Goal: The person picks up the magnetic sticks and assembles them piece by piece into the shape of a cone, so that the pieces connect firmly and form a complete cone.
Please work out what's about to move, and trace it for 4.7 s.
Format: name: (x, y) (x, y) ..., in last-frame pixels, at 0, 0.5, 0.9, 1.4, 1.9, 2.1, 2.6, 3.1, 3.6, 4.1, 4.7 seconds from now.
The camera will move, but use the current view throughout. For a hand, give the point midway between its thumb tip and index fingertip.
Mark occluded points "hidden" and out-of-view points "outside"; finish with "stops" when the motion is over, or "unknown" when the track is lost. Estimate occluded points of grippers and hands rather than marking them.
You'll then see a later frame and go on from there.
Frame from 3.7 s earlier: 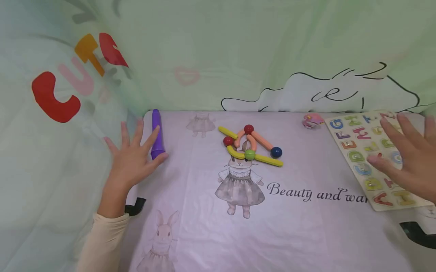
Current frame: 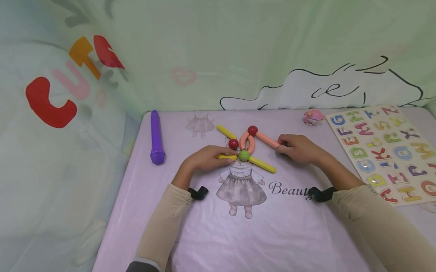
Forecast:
curved yellow magnetic stick: (228, 157) (224, 159) (222, 160) (224, 161) (224, 168) (225, 169) (227, 172) (228, 174) (229, 178) stops
blue magnetic ball: hidden hidden hidden hidden (254, 162) (250, 165) (246, 174) (247, 176) (247, 178) (246, 181) (247, 185)
straight yellow magnetic stick: (262, 165) (262, 165) (262, 165) (253, 164) (254, 161) (255, 160) (257, 156) stops
left hand: (245, 159) (242, 161) (241, 161) (241, 163) (235, 171) (235, 171) (238, 173) (238, 176) (239, 178) stops
right hand: (286, 150) (287, 152) (287, 153) (265, 170) (255, 166) (251, 169) (253, 177) (254, 179) (256, 181) (255, 184) (255, 187)

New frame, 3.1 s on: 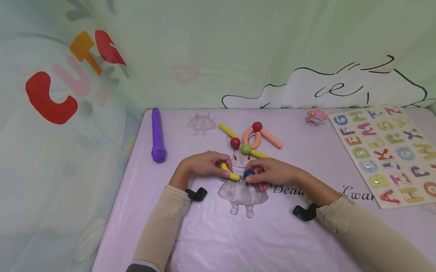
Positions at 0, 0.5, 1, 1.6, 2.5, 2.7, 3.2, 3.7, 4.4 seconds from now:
blue magnetic ball: (249, 175) (249, 178) (248, 180) (249, 184) (247, 183) (246, 184) (240, 187) (225, 184) (225, 184)
left hand: (240, 175) (241, 177) (240, 179) (240, 180) (242, 178) (243, 174) (242, 170) (244, 161) (243, 162)
right hand: (256, 178) (258, 180) (256, 183) (257, 186) (256, 185) (255, 184) (254, 184) (256, 178) (272, 141)

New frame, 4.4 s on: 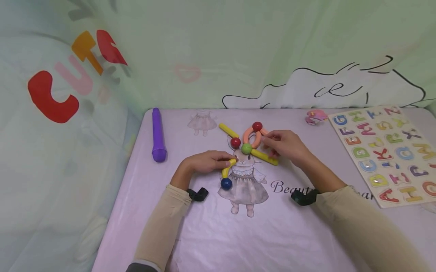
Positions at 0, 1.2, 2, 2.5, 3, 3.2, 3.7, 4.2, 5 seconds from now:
straight yellow magnetic stick: (264, 157) (264, 157) (269, 163) (255, 163) (252, 158) stops
right hand: (272, 141) (268, 143) (270, 139) (272, 142) (266, 145) (262, 146) (258, 148) (260, 148) (269, 143)

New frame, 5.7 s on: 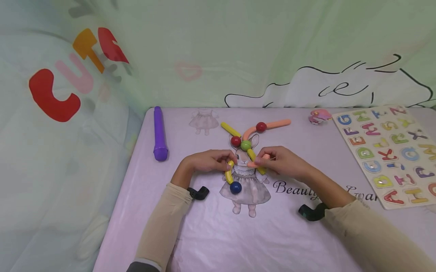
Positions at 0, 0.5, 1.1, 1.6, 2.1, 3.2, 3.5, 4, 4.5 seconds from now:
curved peach magnetic stick: (258, 162) (252, 178) (253, 184) (253, 186) (251, 189) (250, 193) (251, 194) stops
right hand: (265, 164) (262, 178) (264, 184) (263, 185) (262, 188) (264, 192) (266, 191) (266, 191) (266, 187)

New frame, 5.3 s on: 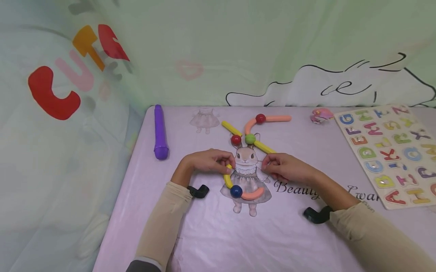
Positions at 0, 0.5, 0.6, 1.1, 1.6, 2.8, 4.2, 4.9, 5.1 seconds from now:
green magnetic ball: (250, 139) (250, 139) (250, 139) (250, 137) (250, 138) (249, 140) (259, 148) (263, 174) (264, 174)
right hand: (272, 169) (266, 147) (264, 142) (257, 138) (256, 139) (256, 140) (265, 149) (268, 174) (268, 175)

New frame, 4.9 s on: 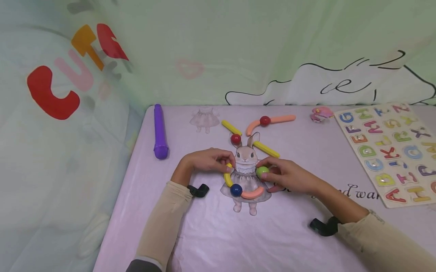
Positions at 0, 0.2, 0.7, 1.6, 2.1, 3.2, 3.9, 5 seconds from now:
green magnetic ball: (262, 172) (263, 173) (264, 173) (263, 173) (262, 173) (265, 181) (261, 172) (259, 177)
right hand: (268, 173) (268, 174) (269, 174) (268, 173) (267, 172) (272, 183) (267, 173) (265, 178)

